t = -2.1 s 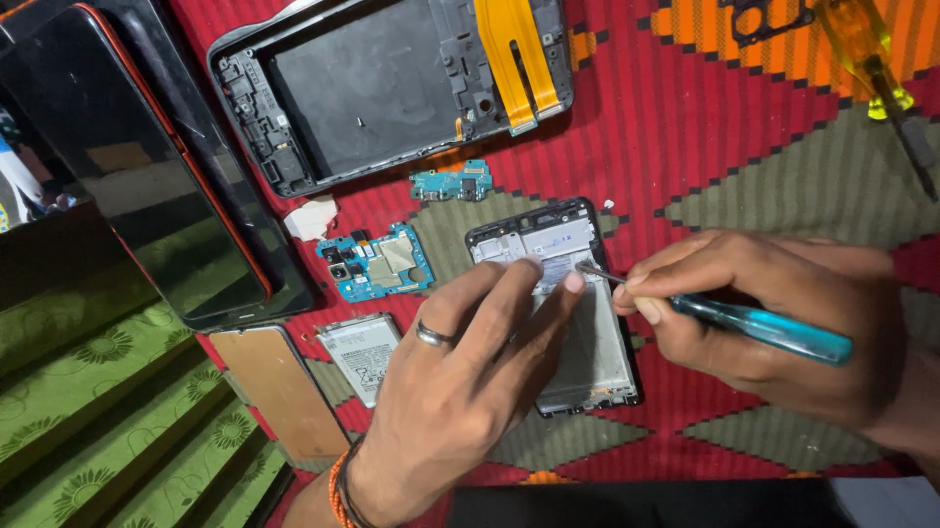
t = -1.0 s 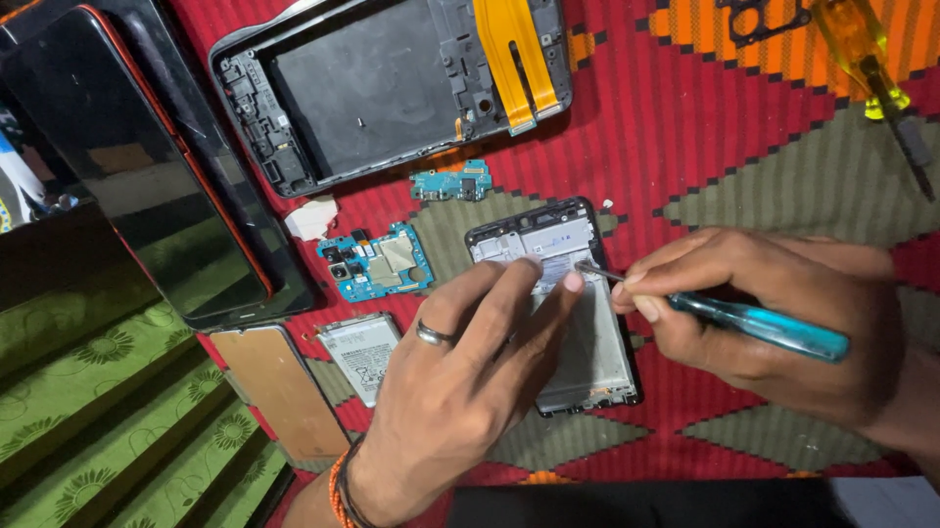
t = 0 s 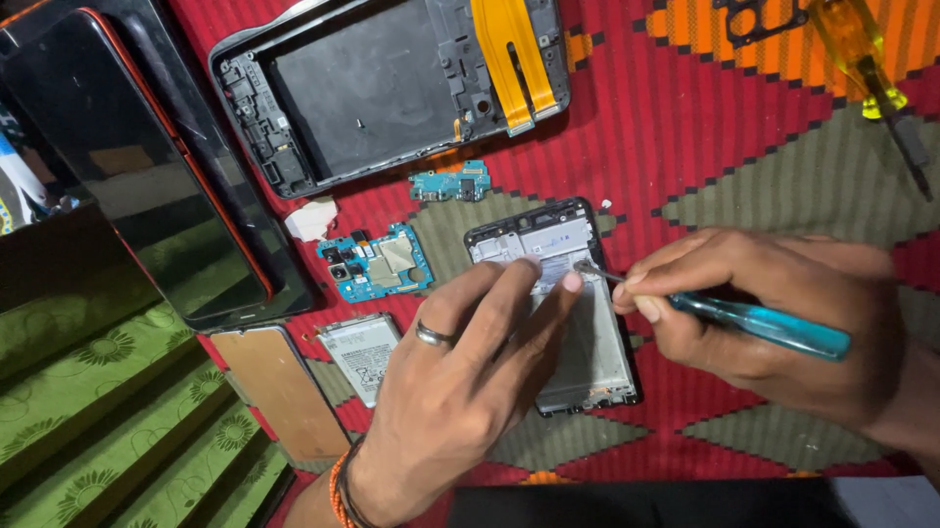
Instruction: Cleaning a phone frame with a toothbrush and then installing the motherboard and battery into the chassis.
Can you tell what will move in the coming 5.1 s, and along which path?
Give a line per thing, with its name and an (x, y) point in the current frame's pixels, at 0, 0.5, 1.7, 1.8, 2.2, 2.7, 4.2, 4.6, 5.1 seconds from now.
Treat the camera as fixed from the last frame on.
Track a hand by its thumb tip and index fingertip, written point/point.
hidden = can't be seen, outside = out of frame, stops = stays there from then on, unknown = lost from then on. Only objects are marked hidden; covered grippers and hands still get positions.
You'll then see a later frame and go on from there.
teal-handled screwdriver: (720, 309) (720, 311) (725, 308) (727, 309) (729, 314) (670, 267) (676, 266) (670, 271) (667, 278)
left hand: (556, 320)/(564, 278) (554, 323)/(566, 279) (557, 324)/(567, 279) (558, 324)/(566, 280) (556, 323)/(567, 280) (547, 320)/(548, 267) (561, 362)/(558, 321) (558, 366)/(558, 332) (571, 373)/(551, 309)
right hand: (645, 315)/(639, 294) (644, 313)/(640, 295) (648, 302)/(644, 291) (647, 301)/(645, 292) (648, 307)/(648, 296) (554, 300)/(618, 251) (597, 287)/(625, 269) (583, 290)/(622, 280) (576, 292)/(622, 283)

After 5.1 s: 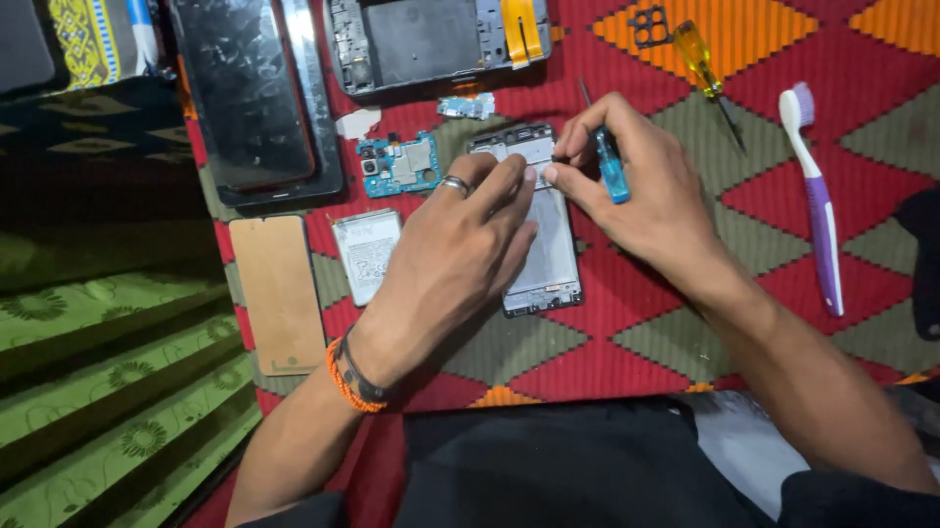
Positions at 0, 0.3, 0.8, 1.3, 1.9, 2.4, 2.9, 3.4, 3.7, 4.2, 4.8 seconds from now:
teal-handled screwdriver: (605, 151) (615, 141) (633, 147) (628, 152) (645, 137) (607, 195) (669, 185) (738, 164) (674, 130) (660, 141) (653, 121)
left hand: (541, 223)/(532, 170) (536, 228)/(529, 174) (511, 201)/(513, 180) (513, 207)/(513, 171) (525, 179)/(523, 160) (502, 174)/(525, 152) (480, 180)/(525, 159) (516, 175)/(525, 156) (526, 171)/(533, 155) (544, 200)/(541, 192) (553, 239)/(555, 231)
right hand: (547, 168)/(578, 155) (559, 141)/(588, 140) (586, 141)/(606, 136) (599, 156)/(595, 154) (587, 156)/(611, 141) (583, 166)/(590, 183) (645, 137)/(645, 148) (737, 132)/(711, 169) (641, 123)/(683, 101) (645, 124)/(689, 119) (643, 126)/(644, 138)

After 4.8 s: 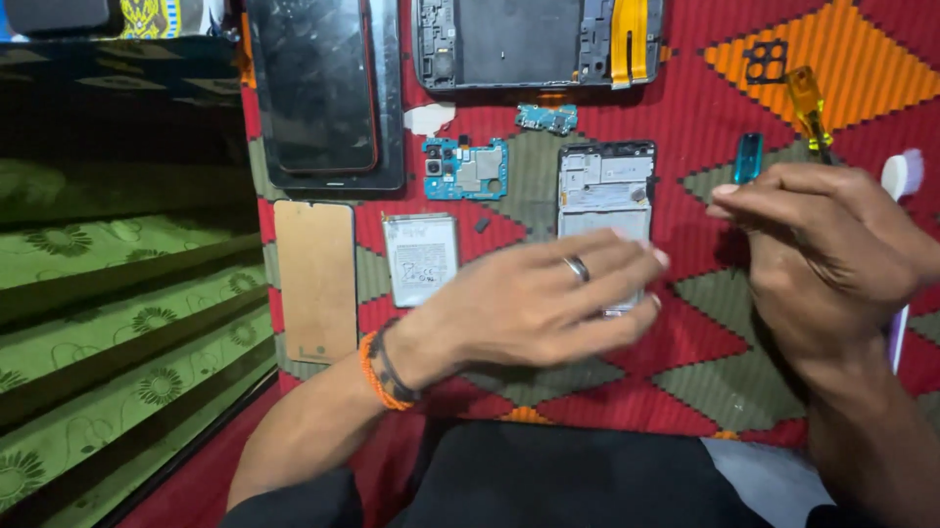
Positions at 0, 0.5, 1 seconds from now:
blue phone motherboard: (466, 167) (468, 167) (507, 179)
left hand: (625, 286)/(630, 279) (445, 206)/(453, 134) (487, 217)/(495, 140)

